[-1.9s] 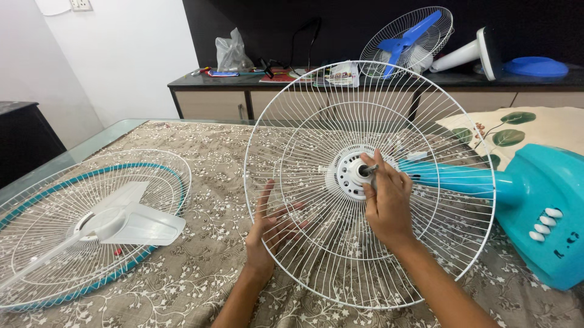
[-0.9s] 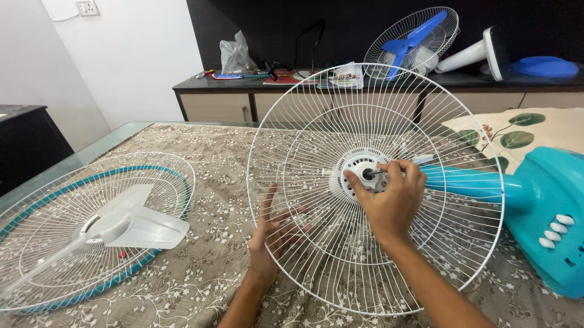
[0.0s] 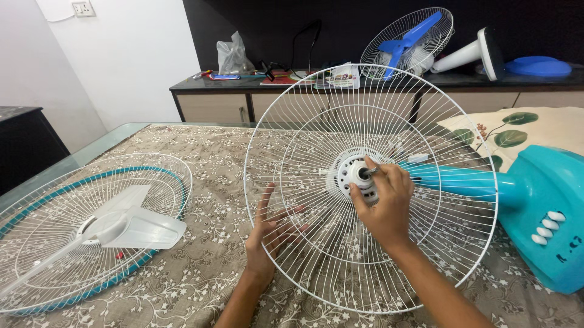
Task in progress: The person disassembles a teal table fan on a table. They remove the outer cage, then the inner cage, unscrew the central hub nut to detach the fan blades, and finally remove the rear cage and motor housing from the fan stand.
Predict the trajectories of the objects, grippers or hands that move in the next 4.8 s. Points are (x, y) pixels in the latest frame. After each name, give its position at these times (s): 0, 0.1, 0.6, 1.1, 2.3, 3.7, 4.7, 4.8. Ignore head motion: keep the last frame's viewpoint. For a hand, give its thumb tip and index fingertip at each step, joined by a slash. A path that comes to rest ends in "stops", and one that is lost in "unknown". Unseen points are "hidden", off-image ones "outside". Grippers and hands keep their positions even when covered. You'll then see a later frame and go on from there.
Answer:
right hand: (351, 188)/(367, 159) (353, 187)/(379, 154) (366, 190)/(376, 146) (347, 185)/(376, 157) (355, 186)/(362, 163) (344, 181)/(376, 169) (363, 191)/(360, 164) (365, 191)/(360, 164)

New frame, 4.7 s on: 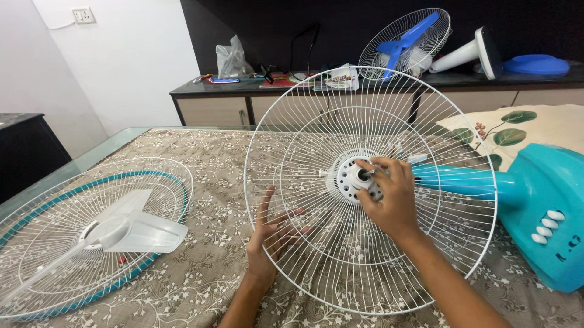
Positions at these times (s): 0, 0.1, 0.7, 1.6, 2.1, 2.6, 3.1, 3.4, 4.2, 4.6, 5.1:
right hand: (361, 192)/(358, 164) (363, 191)/(358, 164) (370, 183)/(366, 154) (355, 191)/(363, 165) (371, 183)/(377, 158) (366, 188)/(379, 159) (357, 192)/(378, 158) (361, 192)/(377, 160) (367, 185)/(381, 161) (347, 186)/(377, 172) (359, 190)/(366, 165)

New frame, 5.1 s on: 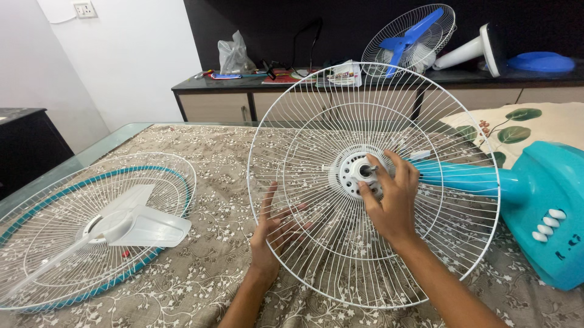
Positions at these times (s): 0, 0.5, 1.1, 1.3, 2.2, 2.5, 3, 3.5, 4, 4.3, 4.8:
right hand: (361, 185)/(368, 161) (348, 186)/(379, 165) (363, 187)/(367, 163) (367, 186)/(365, 163) (347, 181)/(378, 164) (352, 182)/(371, 161) (364, 186)/(358, 162) (346, 189)/(379, 163) (361, 184)/(378, 163) (371, 181)/(369, 164) (350, 188)/(379, 174)

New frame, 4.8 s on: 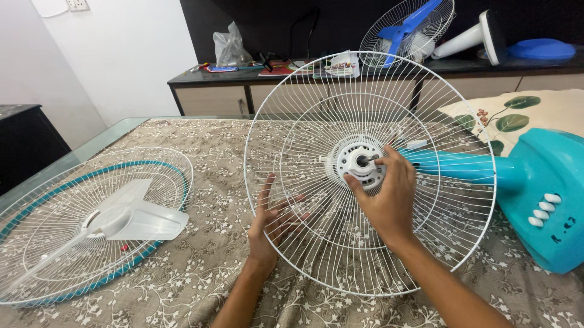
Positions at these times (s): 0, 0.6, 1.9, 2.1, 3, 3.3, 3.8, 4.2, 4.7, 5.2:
right hand: (348, 178)/(377, 164) (346, 174)/(383, 154) (344, 175)/(387, 149) (347, 175)/(386, 149) (376, 169)/(377, 159) (353, 177)/(377, 158) (356, 178)/(378, 154) (362, 178)/(376, 155) (379, 170)/(377, 154) (343, 174)/(377, 160)

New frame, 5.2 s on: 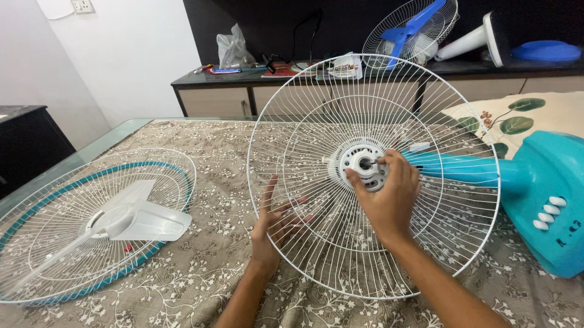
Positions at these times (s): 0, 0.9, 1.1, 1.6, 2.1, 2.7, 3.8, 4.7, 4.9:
right hand: (346, 175)/(380, 162) (367, 178)/(368, 154) (361, 180)/(382, 155) (345, 169)/(377, 160) (352, 175)/(373, 155) (359, 179)/(372, 149) (356, 173)/(380, 155) (364, 183)/(385, 159) (357, 182)/(384, 161)

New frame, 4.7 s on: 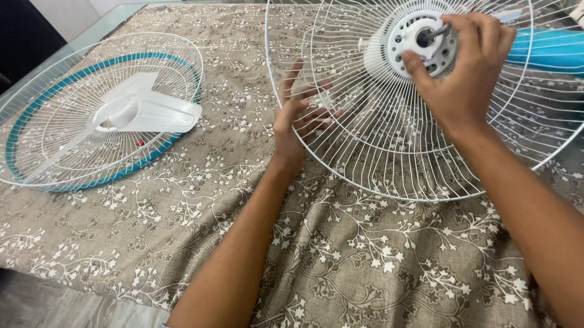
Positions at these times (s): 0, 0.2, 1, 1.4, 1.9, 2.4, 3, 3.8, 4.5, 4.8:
white plastic hub nut: (425, 38) (426, 40) (427, 51) (429, 49) (427, 49) (427, 48) (427, 46) (417, 63) (426, 73) (425, 73)
white wire rear fan cage: (425, 48) (426, 49) (424, 60) (427, 57) (424, 58) (424, 56) (423, 53) (419, 55) (420, 60) (421, 60)
left hand: (304, 101)/(293, 62) (295, 91)/(299, 69) (262, 84)/(315, 79) stops
right hand: (412, 66)/(447, 31) (404, 64)/(446, 33) (412, 69)/(444, 44) (414, 69)/(443, 42) (415, 71)/(433, 47) (416, 72)/(427, 40) (407, 69)/(442, 44) (407, 79)/(416, 53) (404, 70)/(430, 65) (399, 67)/(420, 59)

